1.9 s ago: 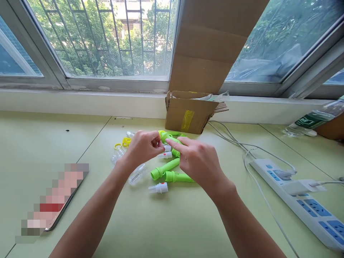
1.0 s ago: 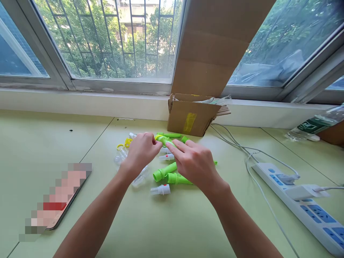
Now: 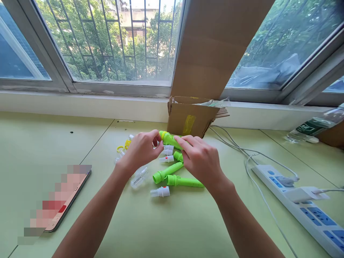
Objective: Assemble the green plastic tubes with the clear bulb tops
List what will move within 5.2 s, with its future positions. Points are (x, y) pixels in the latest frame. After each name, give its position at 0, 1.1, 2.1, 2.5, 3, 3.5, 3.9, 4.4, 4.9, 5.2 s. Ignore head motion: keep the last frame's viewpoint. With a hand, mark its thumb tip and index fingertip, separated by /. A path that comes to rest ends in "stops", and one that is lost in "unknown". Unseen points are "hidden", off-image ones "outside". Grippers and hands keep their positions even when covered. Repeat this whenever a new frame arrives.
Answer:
green plastic tube: (175, 142) (172, 148) (174, 146) (177, 144) (172, 144) (171, 146) (170, 145) (170, 148) (167, 148) (167, 144)
yellow plastic ring: (163, 135) (159, 143) (163, 142) (164, 135) (164, 133) (164, 134) (164, 132) (163, 133) (161, 133) (160, 133)
left hand: (163, 144)/(159, 146) (156, 145)/(154, 153) (162, 151)/(160, 152) (162, 130)/(158, 130) (162, 129)/(157, 121) (160, 129)/(162, 123) (161, 128)/(160, 120) (157, 126)/(161, 120) (160, 132)/(162, 123) (159, 129)/(162, 120)
right hand: (190, 149)/(176, 138) (182, 152)/(169, 146) (189, 151)/(172, 145) (179, 150)/(173, 136) (169, 151)/(168, 137) (168, 153)/(162, 140) (166, 151)/(165, 144) (171, 147)/(166, 156) (171, 146)/(166, 154) (168, 149)/(164, 149)

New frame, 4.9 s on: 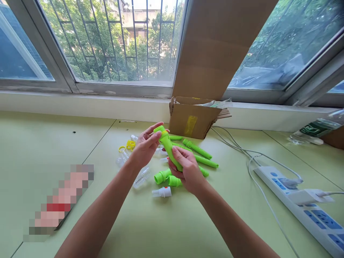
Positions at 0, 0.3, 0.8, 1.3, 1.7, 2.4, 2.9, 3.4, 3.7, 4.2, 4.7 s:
green plastic tube: (169, 149) (169, 145) (172, 145) (171, 151) (167, 150) (179, 144) (179, 144) (185, 150) (182, 152) (181, 155) (179, 156)
yellow plastic ring: (163, 134) (163, 134) (165, 132) (165, 135) (160, 141) (174, 135) (173, 135) (183, 148) (179, 151) (176, 153) (172, 152)
white light insert with red button: (165, 160) (165, 160) (165, 160) (165, 160) (165, 160) (165, 160) (169, 160) (159, 147) (161, 143) (167, 148) (162, 149)
left hand: (162, 132)/(164, 124) (162, 130)/(164, 121) (156, 127)/(161, 120) (163, 132)/(160, 122) (153, 125)/(151, 126) (157, 144)/(154, 146) (166, 162)/(167, 160) (163, 146)/(163, 147) (162, 140)/(162, 139) (166, 145)/(166, 142) (165, 148)/(164, 148)
right hand: (173, 147)/(168, 155) (170, 149)/(166, 150) (176, 145)/(169, 151) (174, 148)/(163, 152) (164, 157)/(164, 154) (174, 148)/(179, 154) (175, 149)/(179, 155) (177, 151)/(180, 153) (178, 154)/(179, 158) (175, 156)/(175, 158) (174, 158)/(175, 157)

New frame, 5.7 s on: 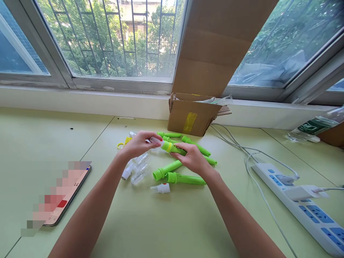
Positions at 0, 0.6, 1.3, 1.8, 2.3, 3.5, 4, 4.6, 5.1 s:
green plastic tube: (179, 151) (182, 159) (175, 153) (174, 151) (180, 149) (177, 152) (177, 152) (177, 149) (175, 143)
yellow plastic ring: (169, 147) (172, 152) (164, 148) (164, 146) (173, 143) (168, 148) (165, 147) (166, 143) (164, 138)
white light insert with red button: (158, 143) (161, 145) (153, 142) (156, 140) (162, 135) (155, 143) (156, 141) (156, 137) (153, 134)
clear bulb top: (140, 176) (140, 176) (140, 176) (140, 176) (140, 176) (149, 140) (152, 138) (151, 134) (148, 132)
left hand: (163, 144)/(163, 142) (165, 149)/(168, 146) (160, 138)/(157, 142) (161, 137)/(158, 137) (154, 153)/(143, 157) (159, 145)/(152, 141) (158, 133)/(153, 136) (158, 136)/(156, 128) (154, 134)/(153, 129)
right hand: (172, 154)/(169, 149) (175, 148)/(175, 161) (171, 157)/(170, 148) (169, 156)/(166, 146) (174, 152)/(170, 143) (172, 155)/(167, 145) (171, 155)/(173, 149) (173, 155)/(174, 146) (179, 148)/(179, 141)

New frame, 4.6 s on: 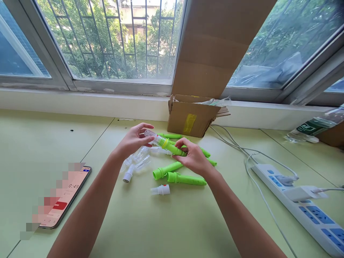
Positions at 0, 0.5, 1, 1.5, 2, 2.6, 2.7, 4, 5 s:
green plastic tube: (177, 150) (175, 144) (167, 148) (163, 148) (162, 151) (162, 155) (161, 159) (161, 172) (161, 165)
yellow plastic ring: (166, 144) (163, 139) (157, 141) (155, 141) (158, 146) (155, 149) (156, 151) (156, 162) (159, 157)
white light insert with red button: (155, 138) (152, 135) (150, 137) (147, 134) (149, 136) (148, 142) (148, 143) (150, 150) (155, 143)
clear bulb top: (151, 135) (148, 134) (147, 134) (146, 132) (147, 133) (145, 139) (146, 139) (147, 147) (152, 138)
left hand: (157, 137)/(156, 130) (154, 135)/(153, 130) (154, 128)/(149, 127) (154, 127)/(145, 124) (157, 130)/(151, 127) (153, 124)/(146, 134) (154, 125)/(146, 135) (157, 129)/(147, 141) (166, 133)/(158, 138)
right hand: (173, 156)/(173, 147) (179, 149)/(179, 142) (166, 153)/(165, 145) (165, 150)/(162, 153) (162, 151)/(164, 162) (158, 158)/(164, 163) (154, 164)/(164, 168) (151, 185)/(166, 182) (149, 174)/(160, 175)

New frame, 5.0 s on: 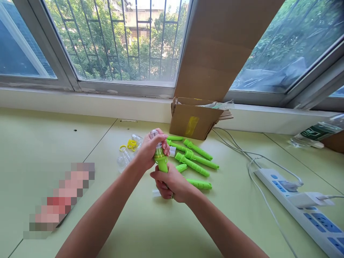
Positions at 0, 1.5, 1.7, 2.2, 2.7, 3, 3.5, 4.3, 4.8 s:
green plastic tube: (163, 167) (169, 159) (172, 154) (176, 145) (177, 145) (180, 146) (180, 147) (187, 136) (175, 129)
yellow plastic ring: (161, 159) (165, 149) (165, 146) (164, 141) (166, 143) (168, 145) (168, 145) (175, 134) (166, 129)
white light insert with red button: (157, 145) (161, 137) (158, 137) (154, 136) (154, 143) (156, 144) (156, 144) (165, 133) (158, 128)
clear bulb top: (156, 140) (159, 133) (155, 134) (151, 135) (151, 143) (153, 144) (153, 144) (162, 133) (156, 128)
left hand: (170, 136)/(162, 140) (165, 129)/(165, 127) (161, 127)/(160, 129) (154, 131)/(152, 132) (153, 144)/(153, 139) (155, 137)/(153, 143) (156, 138)/(153, 144) (159, 139)/(155, 144) (156, 147)/(153, 150)
right hand: (151, 175)/(162, 177) (159, 163)/(164, 168) (166, 159)/(169, 162) (185, 148)/(182, 146) (188, 145)/(186, 144) (190, 141)/(188, 147) (190, 141)/(189, 146) (197, 132)/(197, 136) (183, 125)/(182, 128)

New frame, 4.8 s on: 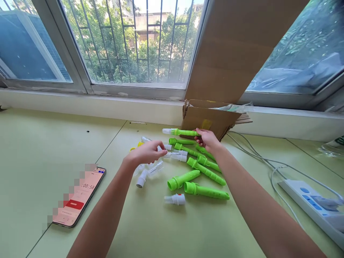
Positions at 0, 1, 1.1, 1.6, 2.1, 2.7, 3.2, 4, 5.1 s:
green plastic tube: (186, 133) (179, 135) stops
yellow plastic ring: (177, 132) (169, 133) stops
green plastic tube: (206, 191) (206, 191) (206, 191) (206, 191) (206, 191) (206, 191) (206, 191) (203, 186) (204, 156)
yellow plastic ring: (143, 154) (143, 154) (143, 154) (143, 154) (143, 154) (143, 154) (143, 154) (146, 147) (184, 144)
left hand: (169, 152)/(164, 154) (166, 151)/(163, 153) (166, 151)/(162, 153) (164, 149)/(160, 151) (157, 146)/(154, 148) (146, 143)/(142, 145) (141, 147)/(138, 147) (143, 145)/(141, 147) (168, 145)/(164, 145)
right hand: (195, 128)/(194, 132) (186, 139)/(185, 135) (186, 139)/(184, 136) (186, 139)/(184, 137) (186, 146)/(185, 144) (187, 200)/(184, 200) (189, 199)/(185, 198) (198, 186)/(194, 181) (203, 162)/(196, 156)

